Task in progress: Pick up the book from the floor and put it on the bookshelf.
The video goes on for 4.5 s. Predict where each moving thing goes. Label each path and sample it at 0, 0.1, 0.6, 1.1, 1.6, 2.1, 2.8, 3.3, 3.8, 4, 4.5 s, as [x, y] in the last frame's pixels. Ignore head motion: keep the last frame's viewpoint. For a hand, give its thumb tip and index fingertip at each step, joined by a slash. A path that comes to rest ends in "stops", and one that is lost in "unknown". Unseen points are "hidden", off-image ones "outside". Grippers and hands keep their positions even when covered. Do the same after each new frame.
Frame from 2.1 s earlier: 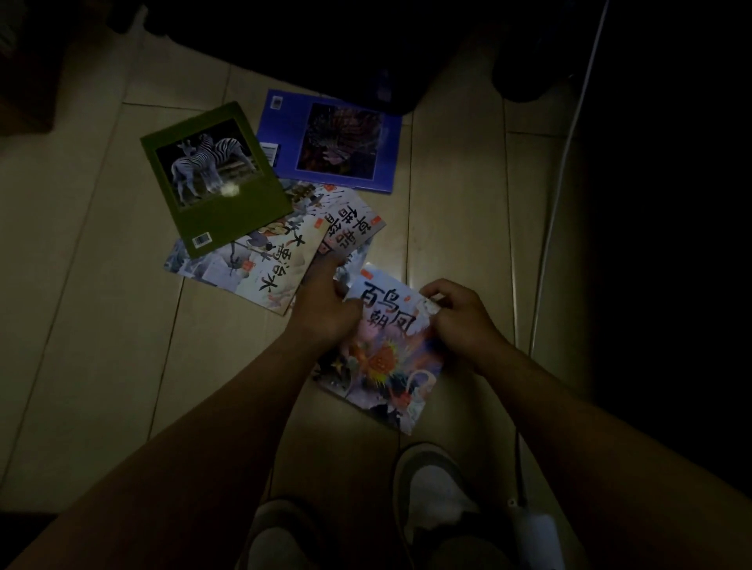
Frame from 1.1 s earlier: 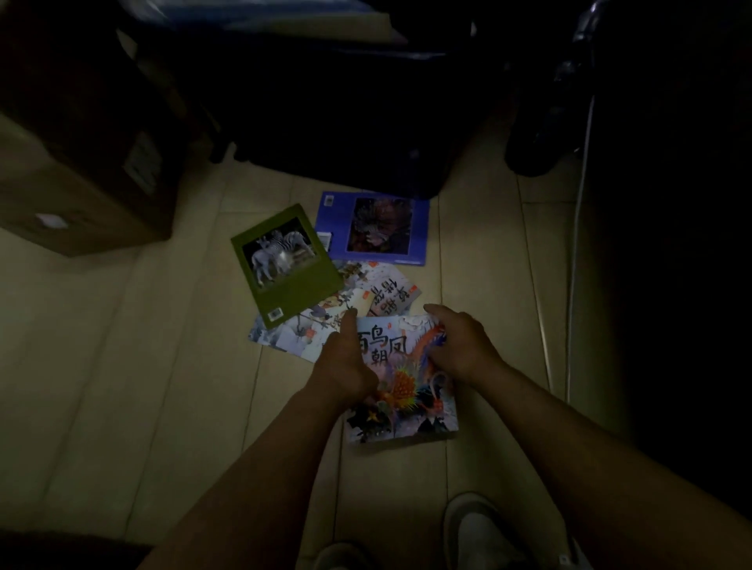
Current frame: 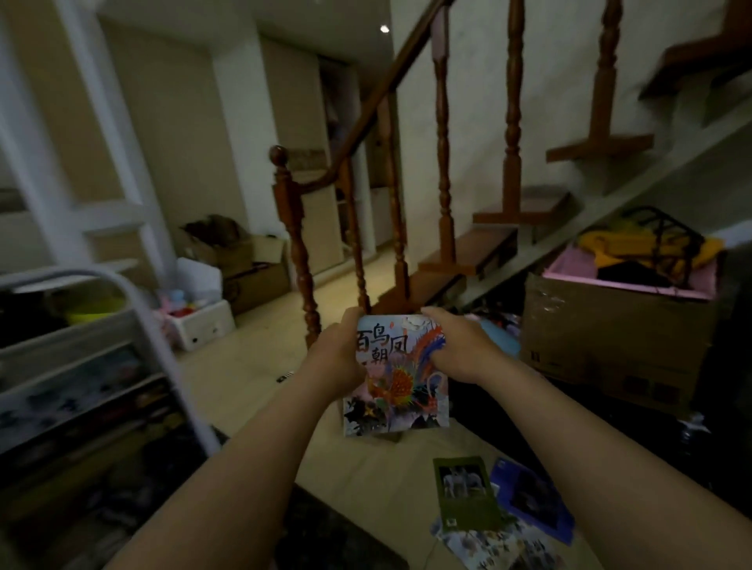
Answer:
colorful phoenix picture book: [396, 375] [367, 363] [95, 324] [27, 370] [44, 403] [55, 407] [55, 404] [54, 406] [49, 408] [46, 408] hidden
left hand: [363, 363]/[355, 306] [334, 357]/[329, 295] [20, 335]/[4, 254] outside outside outside outside outside outside outside [127, 368]/[122, 327]
right hand: [421, 348]/[414, 310] [400, 339]/[393, 300] [127, 299]/[135, 230] [67, 346]/[75, 274] [90, 389]/[91, 340] [100, 414]/[99, 353] [104, 434]/[101, 344] [103, 426]/[88, 351] [101, 429]/[87, 351] [99, 421]/[77, 348] [204, 372]/[183, 313]

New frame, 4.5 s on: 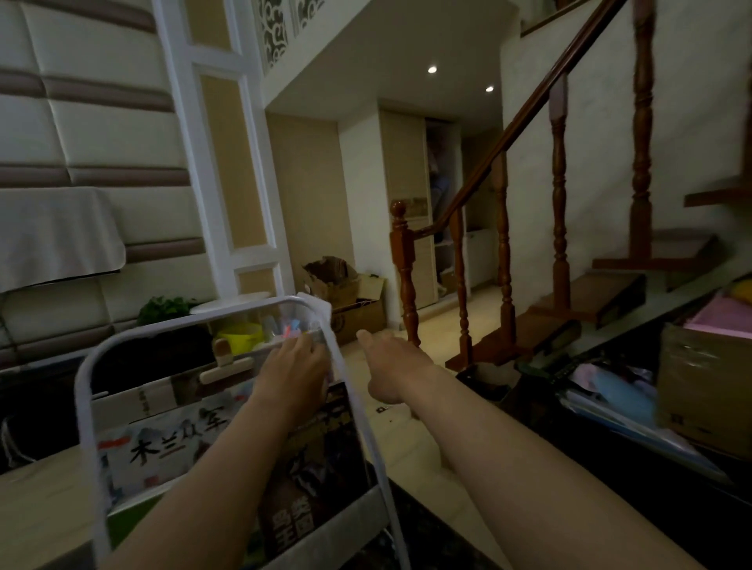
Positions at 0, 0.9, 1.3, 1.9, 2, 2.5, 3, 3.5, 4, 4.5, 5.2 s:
green animal book with zebras and camel: [580, 562] [580, 562] [580, 562] [580, 562] [580, 562] [580, 562] outside outside outside outside outside
left hand: [330, 370]/[325, 341] [627, 524]/[619, 502] outside outside outside outside outside outside outside outside outside
right hand: [377, 380]/[361, 335] [698, 543]/[693, 505] outside outside outside outside outside outside outside outside outside

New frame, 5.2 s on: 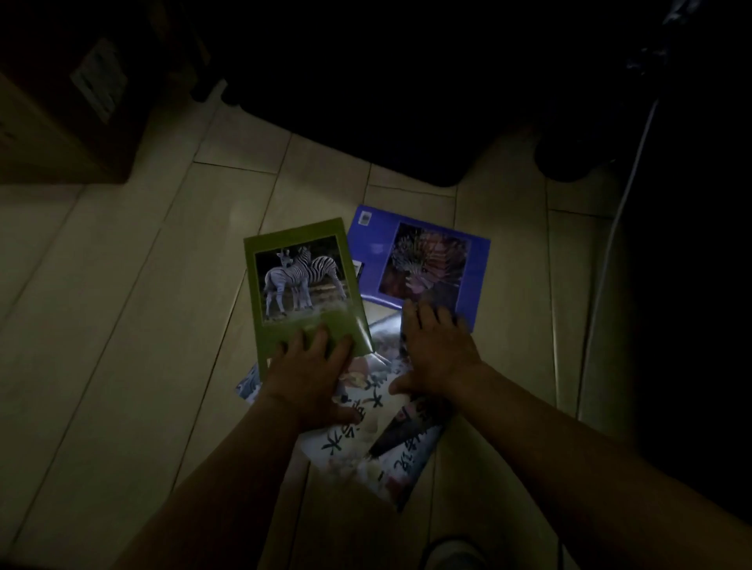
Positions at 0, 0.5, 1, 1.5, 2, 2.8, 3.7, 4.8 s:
green animal book with zebras and camel: [307, 296] [318, 320] [319, 325] [313, 327] [312, 225] hidden hidden hidden
cream picture book (大禹治水): [350, 405] [360, 444] [346, 440] stops
dark wave picture book (精卫填海): [249, 387] [255, 409] [254, 403] stops
blue lionfish book: [417, 267] [437, 299] stops
boat picture book (草船借箭): [411, 388] [424, 428] [417, 436] stops
pale blue legend picture book (传说): [399, 468] [400, 505] stops
left hand: [363, 414]/[349, 331] [361, 440]/[373, 345] [375, 404]/[387, 339] [381, 371]/[371, 341] [311, 293]/[318, 276] unknown
right hand: [387, 388]/[410, 297] [396, 423]/[416, 325] [396, 422]/[417, 326] [395, 421]/[417, 326] [387, 369]/[412, 319] unknown

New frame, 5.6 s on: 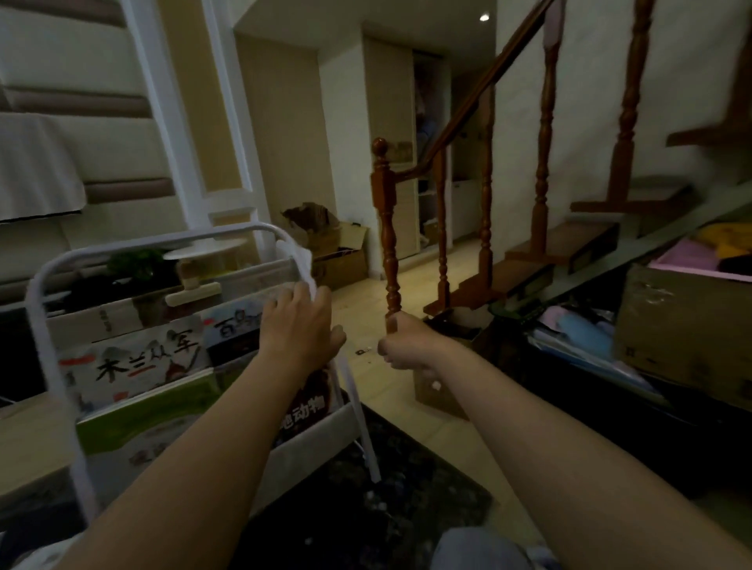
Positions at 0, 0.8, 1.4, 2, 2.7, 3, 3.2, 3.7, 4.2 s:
cream picture book (大禹治水): outside outside outside outside [588, 565] [586, 480] [576, 429] [501, 319] [200, 263]
left hand: [344, 322]/[322, 295] [602, 468]/[600, 441] outside/[588, 561] outside/[594, 569] [595, 544]/[594, 527] [582, 464]/[576, 447] [568, 417]/[563, 381] [469, 301]/[483, 247] [182, 256]/[177, 191]
right hand: [380, 350]/[385, 321] [679, 487]/[679, 483] outside outside outside/[604, 564] [612, 494]/[621, 489] [605, 431]/[613, 429] [525, 293]/[530, 292] [272, 244]/[264, 205]

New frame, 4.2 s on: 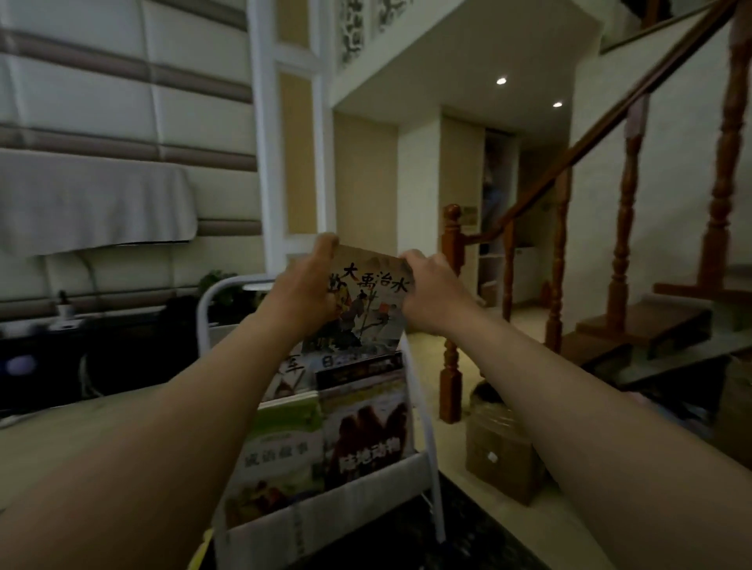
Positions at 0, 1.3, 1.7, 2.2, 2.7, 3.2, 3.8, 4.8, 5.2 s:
cream picture book (大禹治水): [362, 303] [252, 372] [257, 372] [300, 366] stops
left hand: [331, 294]/[340, 245] [238, 373]/[239, 346] [240, 376]/[241, 353] [294, 344]/[276, 323] [440, 334]/[425, 314] [598, 391]/[586, 361] [662, 533]/[652, 511] outside outside
right hand: [400, 294]/[395, 261] [293, 391]/[286, 338] [299, 393]/[287, 336] [336, 367]/[320, 319] [475, 356]/[457, 308] [630, 401]/[617, 352] [722, 552]/[711, 507] outside outside

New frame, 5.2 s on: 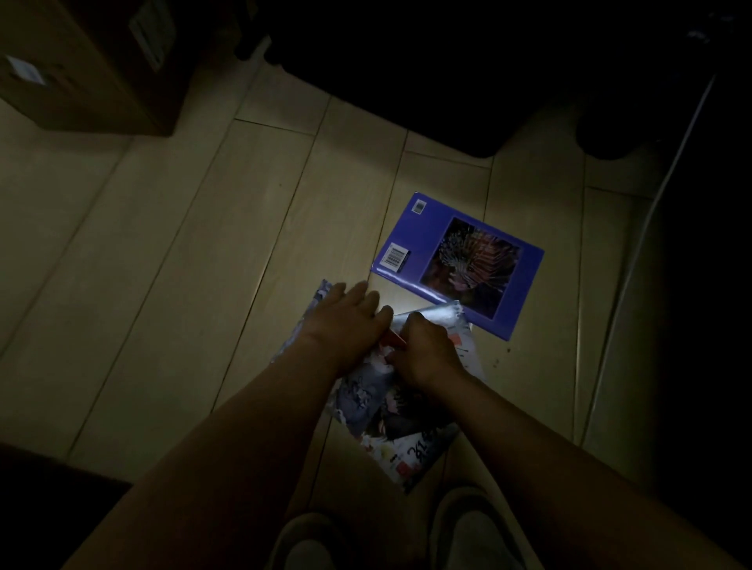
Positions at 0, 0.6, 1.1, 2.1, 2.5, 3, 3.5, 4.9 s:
dark wave picture book (精卫填海): [347, 358] [332, 281] hidden hidden hidden hidden hidden hidden
left hand: [367, 344]/[385, 299] [331, 255]/[328, 214] unknown
right hand: [386, 349]/[401, 336] [380, 284]/[374, 265] unknown

